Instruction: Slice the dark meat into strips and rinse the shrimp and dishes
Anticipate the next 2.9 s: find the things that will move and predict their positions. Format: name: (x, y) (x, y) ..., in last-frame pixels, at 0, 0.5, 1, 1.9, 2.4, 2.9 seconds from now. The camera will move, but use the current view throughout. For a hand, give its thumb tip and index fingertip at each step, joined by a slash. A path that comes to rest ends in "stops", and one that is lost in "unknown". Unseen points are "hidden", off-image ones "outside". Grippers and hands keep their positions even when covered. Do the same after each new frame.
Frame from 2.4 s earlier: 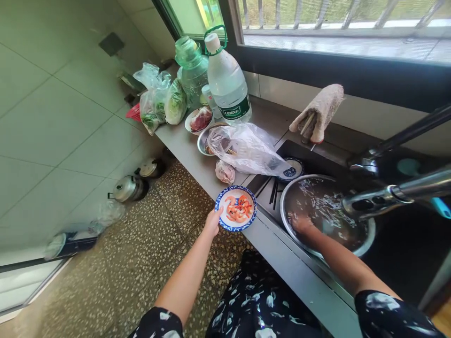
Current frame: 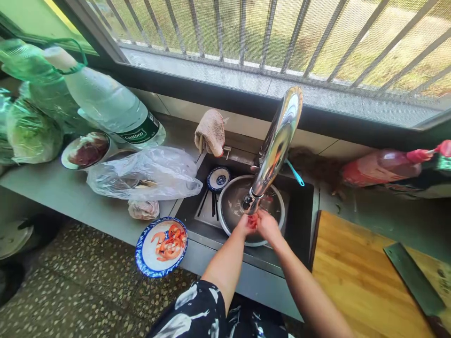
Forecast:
handful of shrimp: (252, 223) (240, 220) (240, 220) (228, 216) (228, 221) (229, 231)
left hand: (254, 210)/(259, 212) (237, 210)/(245, 212) (237, 212)/(241, 212) (227, 209)/(229, 204) (224, 213)/(228, 209) (224, 217)/(228, 215)
right hand: (260, 217)/(257, 209) (266, 209)/(267, 209) (259, 212)/(257, 215) (252, 213)/(252, 212) unknown

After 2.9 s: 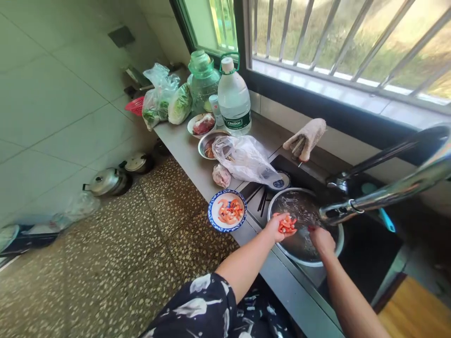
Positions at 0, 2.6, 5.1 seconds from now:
left hand: (287, 210)/(289, 210) (303, 244)/(301, 241) (282, 211)/(282, 214)
right hand: (309, 221)/(309, 223) (295, 235)/(295, 237) (275, 200)/(275, 200)

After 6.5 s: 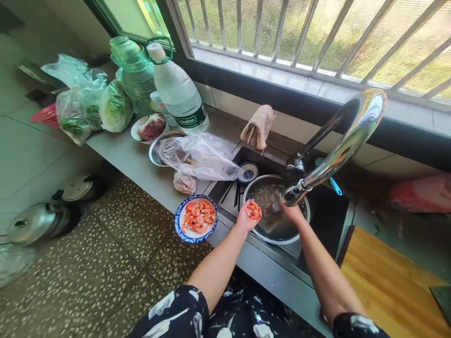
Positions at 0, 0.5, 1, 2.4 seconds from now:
handful of shrimp: (253, 210) (222, 215) (199, 219) hidden
left hand: (250, 202)/(253, 203) (222, 206)/(223, 200) (199, 219)/(200, 209) (279, 208)/(279, 211)

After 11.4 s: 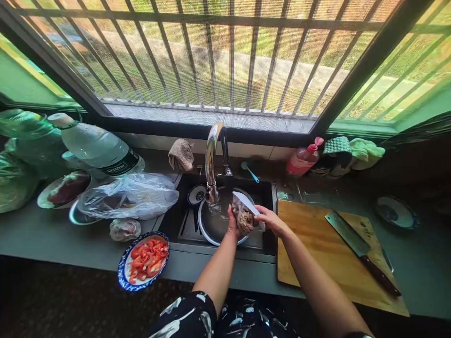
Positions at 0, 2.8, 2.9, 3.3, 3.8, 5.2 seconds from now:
white plastic tray: (247, 207) (293, 220) stops
brownish lump of meat: (243, 217) (255, 222) (255, 222) (257, 225) (247, 230) (286, 215)
clear plastic wrap with label: (242, 218) (249, 209) (250, 209) (252, 211) (241, 210) (269, 205)
right hand: (256, 216)/(252, 208) (297, 222)/(297, 216) (289, 221)/(288, 214) (259, 207)/(253, 203) (235, 194)/(235, 196) (288, 204)/(272, 200)

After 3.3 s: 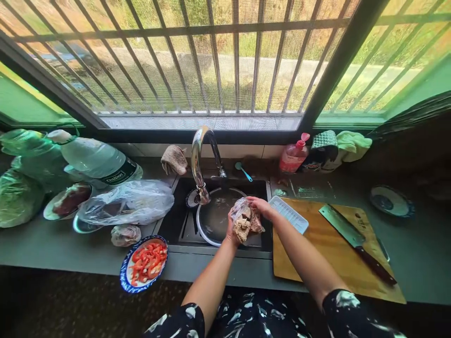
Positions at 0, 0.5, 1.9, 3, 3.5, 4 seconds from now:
brownish lump of meat: (247, 222) (238, 227) (271, 210) (318, 186) hidden hidden
clear plastic wrap with label: (241, 208) (233, 208) (252, 202) (227, 218) (206, 217) (183, 215)
left hand: (234, 209)/(250, 206) (230, 214)/(244, 213) (247, 195)/(259, 194) (222, 207)/(226, 207) (209, 214)/(209, 211) (189, 215)/(184, 214)
right hand: (251, 204)/(245, 201) (226, 194)/(227, 196) (277, 200)/(262, 197) (339, 186)/(319, 173) (323, 175)/(318, 172) (232, 221)/(235, 213)

